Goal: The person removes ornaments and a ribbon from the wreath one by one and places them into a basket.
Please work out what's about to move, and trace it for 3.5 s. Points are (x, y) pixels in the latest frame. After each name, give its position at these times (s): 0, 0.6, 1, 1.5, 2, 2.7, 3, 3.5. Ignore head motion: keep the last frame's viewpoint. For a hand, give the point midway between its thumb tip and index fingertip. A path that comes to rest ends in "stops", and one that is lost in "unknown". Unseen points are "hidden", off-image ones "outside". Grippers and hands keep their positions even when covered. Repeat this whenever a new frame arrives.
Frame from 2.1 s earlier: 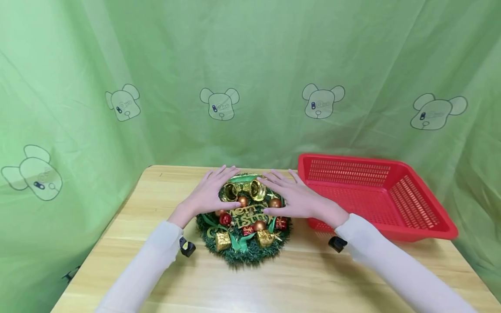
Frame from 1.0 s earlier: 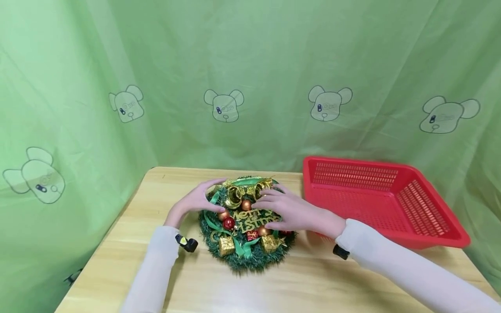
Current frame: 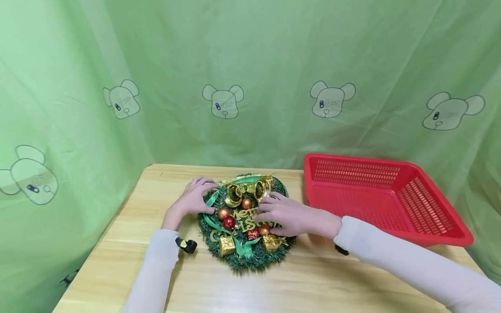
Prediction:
copper-gold ball ornament: (264, 229) (264, 230) (264, 229) (265, 228) (264, 223) (266, 207) (271, 195) (290, 174)
right hand: (274, 226) (276, 228) (276, 229) (276, 227) (276, 223) (279, 205) (283, 194) (302, 176)

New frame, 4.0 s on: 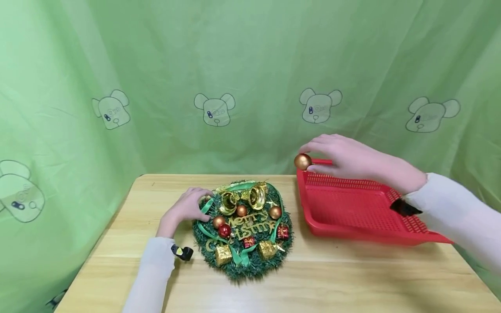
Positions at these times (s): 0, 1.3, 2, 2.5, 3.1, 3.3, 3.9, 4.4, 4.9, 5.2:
copper-gold ball ornament: (303, 162) (317, 167) (314, 179) (311, 183) (311, 187) stops
right hand: (316, 163) (329, 168) (324, 180) (322, 184) (321, 187) (321, 188) (320, 188) (319, 184) (317, 167) (308, 164)

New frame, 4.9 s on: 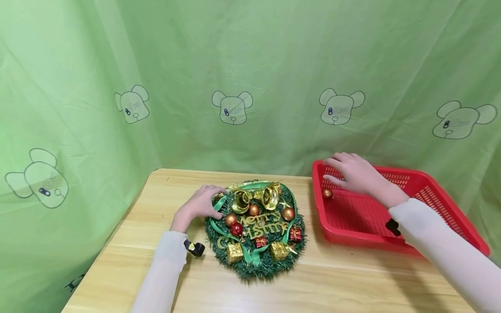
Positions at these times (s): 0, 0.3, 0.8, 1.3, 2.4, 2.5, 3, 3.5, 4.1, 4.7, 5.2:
shiny red ball ornament: (236, 230) (236, 230) (236, 230) (236, 230) (236, 230) (236, 230) (236, 228) (237, 229) (239, 229) (243, 220) (250, 210)
right hand: (335, 170) (325, 167) (297, 168) (266, 184) (249, 222) (248, 225) (248, 229) (248, 230) (250, 229) (254, 221) (260, 211)

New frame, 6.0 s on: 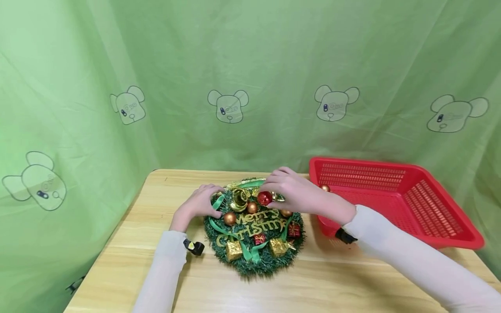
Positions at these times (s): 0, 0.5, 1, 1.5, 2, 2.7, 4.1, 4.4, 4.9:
shiny red ball ornament: (265, 198) (282, 189) (299, 181) (316, 171) (333, 164) (338, 167) (336, 178) (336, 180) (336, 183)
right hand: (275, 199) (292, 190) (310, 184) (326, 173) (344, 166) (349, 169) (345, 179) (344, 181) (344, 184)

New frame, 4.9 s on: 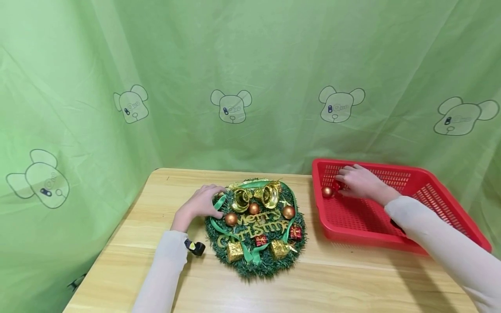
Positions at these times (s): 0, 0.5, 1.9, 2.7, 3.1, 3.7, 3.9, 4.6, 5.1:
shiny red ball ornament: (339, 185) (339, 188) hidden hidden (347, 194) stops
right hand: (348, 186) (348, 188) (347, 189) (347, 188) (345, 185) (342, 182) (342, 179) (330, 181) (306, 196)

